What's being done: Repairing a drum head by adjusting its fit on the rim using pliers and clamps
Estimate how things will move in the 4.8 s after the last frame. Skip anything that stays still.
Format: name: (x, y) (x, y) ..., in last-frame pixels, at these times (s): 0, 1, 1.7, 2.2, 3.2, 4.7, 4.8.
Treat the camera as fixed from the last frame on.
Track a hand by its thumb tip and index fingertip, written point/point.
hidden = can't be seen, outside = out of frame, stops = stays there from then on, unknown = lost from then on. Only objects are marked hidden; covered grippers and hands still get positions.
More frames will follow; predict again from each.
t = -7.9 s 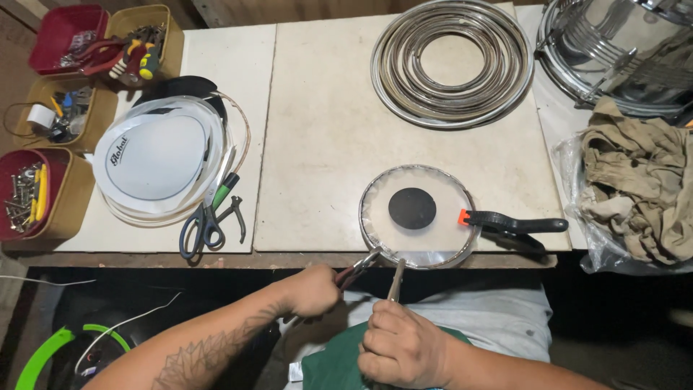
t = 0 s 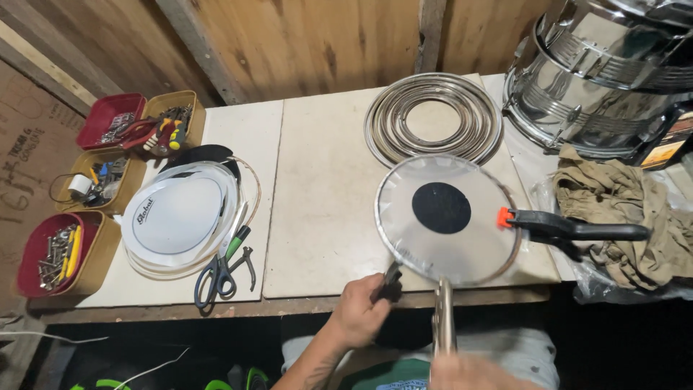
clear drum head with black dot, metal rim and attached clamp: (447, 219) (458, 205) (439, 213) (403, 220) (399, 227) (407, 220) (408, 220)
silver locking pliers: (444, 330) (631, 200) (430, 307) (385, 291) (365, 307) (392, 314) (398, 309)
red-handled slip-joint pliers: (388, 284) (323, 277) (318, 250) (298, 244) stops
left hand: (388, 303)/(391, 301) (332, 297)/(336, 278) (324, 274)/(310, 248) (348, 277)/(352, 293) (349, 321)/(386, 301) (396, 361)/(401, 310) (400, 358)/(402, 297)
right hand: (433, 346)/(450, 343) (691, 177)/(660, 194) (410, 334)/(445, 332) (355, 353)/(356, 349) (413, 322)/(414, 300) (411, 255)/(421, 260) (411, 255)/(421, 260)

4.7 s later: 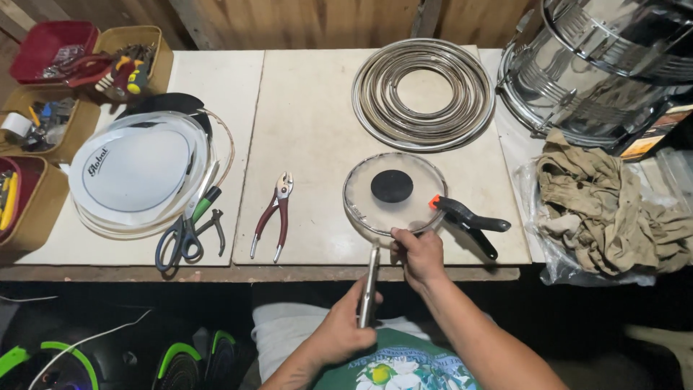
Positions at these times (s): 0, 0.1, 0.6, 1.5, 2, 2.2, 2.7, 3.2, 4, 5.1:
clear drum head with black dot, metal rim and attached clamp: (394, 194) (395, 194) (396, 194) (398, 196) (408, 196) stops
silver locking pliers: (369, 287) (376, 283) (382, 277) stops
left hand: (370, 334)/(378, 284) (374, 331)/(380, 271) (379, 322)/(387, 260) (382, 322)/(390, 259) (382, 319)/(391, 256) (382, 319)/(388, 258) (382, 318)/(393, 258) (383, 320)/(395, 258) (378, 318)/(396, 270) (383, 322)/(400, 271)
right hand: (393, 230)/(402, 236) (392, 230)/(402, 235) (394, 228)/(404, 237) (395, 231)/(410, 240) (398, 233)/(404, 240) (399, 234)/(409, 239) (398, 236)/(407, 242) (399, 238)/(407, 243) (400, 236)/(398, 246) (402, 237)/(399, 250)

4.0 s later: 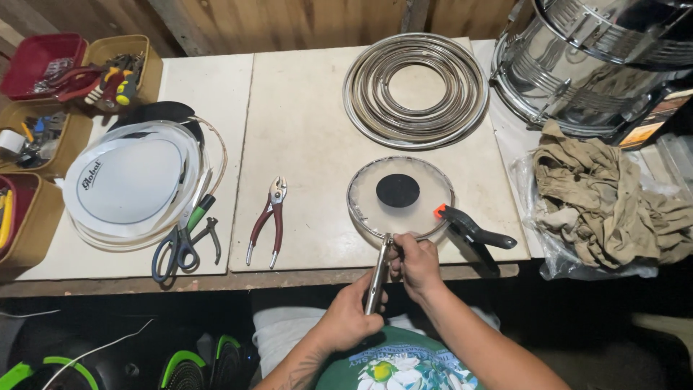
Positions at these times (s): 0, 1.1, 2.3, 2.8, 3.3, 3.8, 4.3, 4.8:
silver locking pliers: (378, 277) (382, 280) (382, 280) (381, 279) (379, 282) (372, 283) (371, 285) (369, 290)
left hand: (375, 320)/(392, 271) (380, 324)/(396, 271) (380, 322)/(396, 292) (383, 314)/(395, 295) (381, 315)/(394, 295) (373, 320)/(385, 302) (371, 323)/(369, 314) (371, 324)/(364, 322)
right hand: (396, 235)/(395, 246) (398, 236)/(396, 250) (397, 237)/(394, 250) (396, 239)/(393, 251) (396, 244)/(390, 258) (390, 247)/(387, 266) (391, 251)/(389, 266) (392, 253)/(390, 269)

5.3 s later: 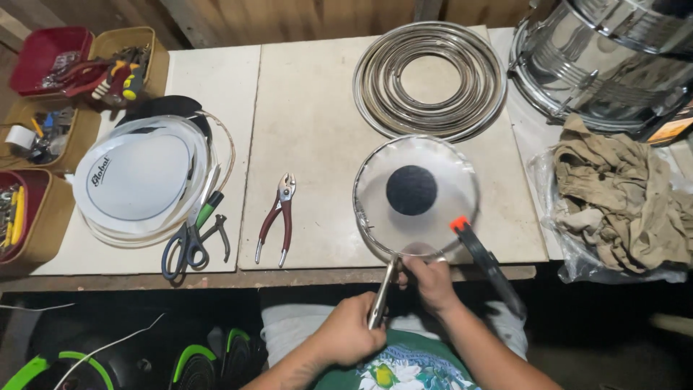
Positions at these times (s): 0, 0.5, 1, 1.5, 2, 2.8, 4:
clear drum head with black dot, metal rim and attached clamp: (416, 198) (421, 190) (430, 193) (432, 200) (432, 208) (437, 202) (444, 202)
silver locking pliers: (382, 295) (379, 297) (379, 301) (377, 304) (376, 310) (378, 313) (376, 322)
left hand: (377, 333)/(382, 322) (368, 335)/(370, 321) (369, 331)/(375, 311) (369, 334)/(372, 317) (364, 341)/(365, 327) (369, 347)/(374, 326) (365, 359)/(378, 329)
right hand: (404, 255)/(401, 266) (409, 272)/(414, 247) (404, 271)/(401, 261) (413, 281)/(409, 257) (410, 293)/(406, 266) (406, 283)/(418, 260) (408, 287)/(415, 272)

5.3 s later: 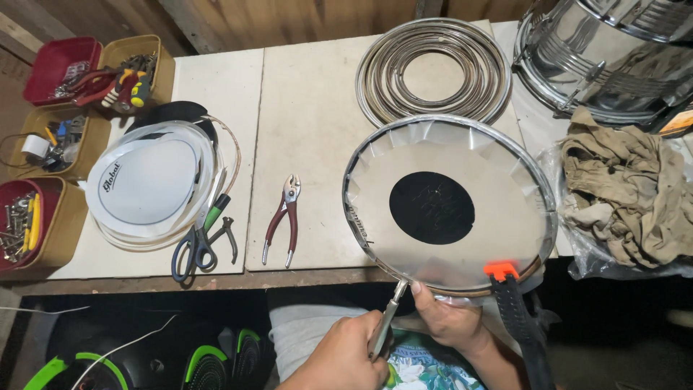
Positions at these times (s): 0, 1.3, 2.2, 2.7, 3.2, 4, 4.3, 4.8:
clear drum head with black dot, metal rim and attached clamp: (447, 206) (446, 201) (417, 187) (391, 181) (386, 189) (385, 211) (389, 201) (397, 219)
silver locking pliers: (386, 321) (385, 318) (375, 299) (380, 261) (377, 260) (383, 304) (393, 302) (409, 319)
red-handled slip-joint pliers: (285, 214) (285, 214) (285, 214) (285, 214) (285, 214) (293, 227) (332, 277) (349, 294)
left hand: (382, 360)/(377, 350) (377, 353)/(373, 343) (375, 331)/(375, 329) (394, 293)/(398, 269) (390, 256)/(385, 282) (300, 247)/(294, 249) (341, 297)/(350, 284) (345, 317)/(364, 302)
right hand: (414, 291)/(416, 279) (412, 282)/(412, 278) (403, 279)/(404, 278) (371, 346)/(354, 327) (362, 318)/(344, 310) (360, 354)/(381, 354) (364, 373)/(401, 376) outside

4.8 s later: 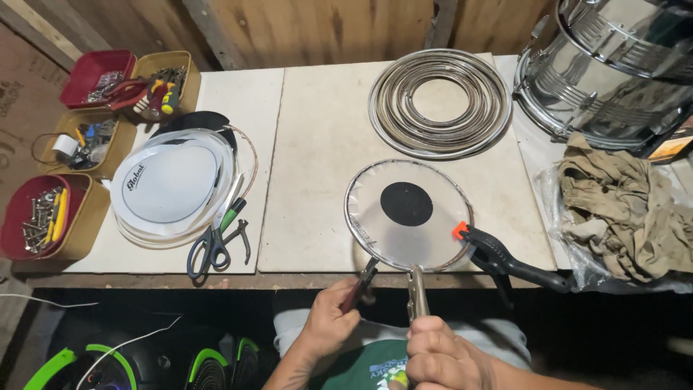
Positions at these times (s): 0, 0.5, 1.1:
left hand: (352, 314)/(371, 301) (354, 315)/(366, 285) (357, 318)/(368, 313)

